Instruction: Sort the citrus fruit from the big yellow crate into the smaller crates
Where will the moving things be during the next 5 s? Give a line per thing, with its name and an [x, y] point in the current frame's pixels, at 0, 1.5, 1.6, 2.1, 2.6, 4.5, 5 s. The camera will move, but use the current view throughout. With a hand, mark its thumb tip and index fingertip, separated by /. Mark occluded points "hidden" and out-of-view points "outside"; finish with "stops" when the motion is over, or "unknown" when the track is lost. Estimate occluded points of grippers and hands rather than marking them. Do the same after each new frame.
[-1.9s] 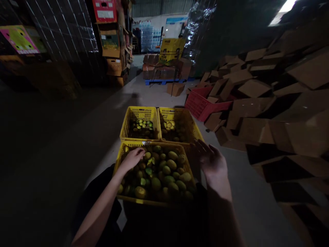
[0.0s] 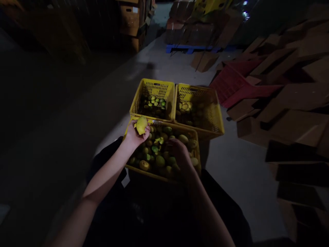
small yellow lemon: [141, 126] [146, 125] [149, 126] [159, 124] [163, 128] [158, 135] [158, 134]
large yellow-green lemon: hidden [186, 127] [187, 128] [182, 131] [185, 133] [171, 141] [170, 139]
left hand: [139, 120]/[147, 119] [142, 121]/[146, 120] [145, 121]/[150, 121] [164, 129]/[158, 120] [166, 136]/[162, 122] [157, 124]/[162, 137] [156, 126]/[161, 130]
right hand: [170, 142]/[167, 142] [182, 132]/[179, 131] [182, 132]/[178, 131] [178, 137]/[191, 129] [177, 138]/[194, 131] [175, 131]/[170, 142] [175, 132]/[170, 141]

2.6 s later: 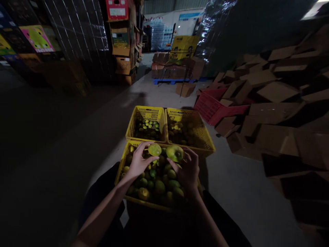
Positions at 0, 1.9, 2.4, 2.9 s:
small yellow lemon: [155, 150] [152, 158] [152, 156] [149, 152]
large yellow-green lemon: [175, 153] [165, 162] [164, 160] [160, 157]
left hand: [158, 157]/[153, 144] [150, 147]/[157, 159] [150, 148]/[155, 152] [146, 145]/[151, 148]
right hand: [169, 159]/[182, 151] [167, 152]/[164, 163] [168, 153]/[164, 163] [164, 155]/[159, 155]

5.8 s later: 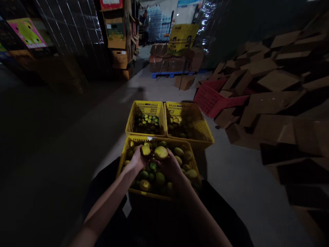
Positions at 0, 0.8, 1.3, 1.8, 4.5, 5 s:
small yellow lemon: [146, 150] [150, 154] [155, 160] [168, 148] hidden hidden
large yellow-green lemon: [161, 153] [158, 151] [156, 145] [154, 144] [160, 162] hidden
left hand: [142, 145]/[150, 147] [149, 144]/[154, 144] [158, 144]/[155, 141] [150, 148]/[145, 138] [160, 152]/[163, 153] [160, 140]/[161, 142]
right hand: [163, 148]/[160, 147] [155, 154]/[158, 143] [152, 162]/[154, 150] [164, 153]/[172, 144] unknown

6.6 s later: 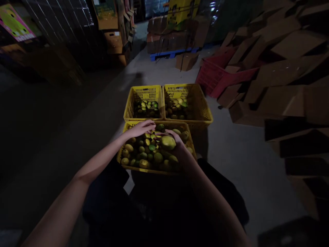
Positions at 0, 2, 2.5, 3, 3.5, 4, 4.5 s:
green and yellow lemon: [168, 143] [164, 138] [163, 141] [158, 140] [152, 139] [147, 172] [153, 182]
oval yellow lemon: hidden [150, 137] [149, 140] [149, 130] [143, 135] [137, 159] [139, 172]
left hand: [154, 128]/[155, 128] [146, 126]/[152, 124] [148, 129]/[149, 126] [143, 126]/[150, 124] [141, 127]/[146, 128] [138, 151]/[139, 153] [137, 166]/[141, 165]
right hand: [165, 130]/[155, 135] [169, 124]/[169, 130] [167, 125]/[168, 132] unknown

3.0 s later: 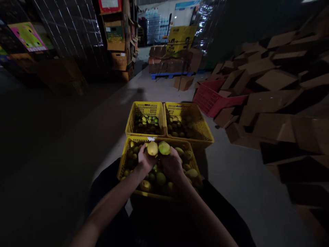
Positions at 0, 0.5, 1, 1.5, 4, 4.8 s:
green and yellow lemon: [163, 162] [157, 160] [151, 200] [157, 212] [153, 185] [141, 174]
oval yellow lemon: [152, 149] [147, 154] [139, 181] [140, 196] [133, 178] [131, 180]
left hand: [146, 143]/[153, 142] [145, 145]/[150, 146] [140, 172]/[141, 174] [138, 189]/[142, 188] [131, 164]/[135, 167] [130, 168]/[138, 172]

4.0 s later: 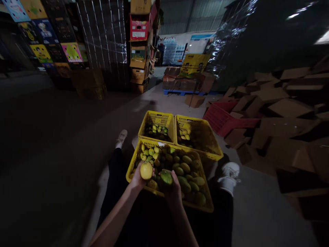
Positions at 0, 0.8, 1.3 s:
green and yellow lemon: [166, 178] [156, 168] [155, 188]
oval yellow lemon: [147, 171] [145, 173] [148, 179]
left hand: [146, 159]/[149, 162] [144, 162]/[152, 167] [148, 167]/[148, 169]
right hand: [167, 173]/[163, 172] [142, 179]/[149, 165] [142, 184]/[150, 171]

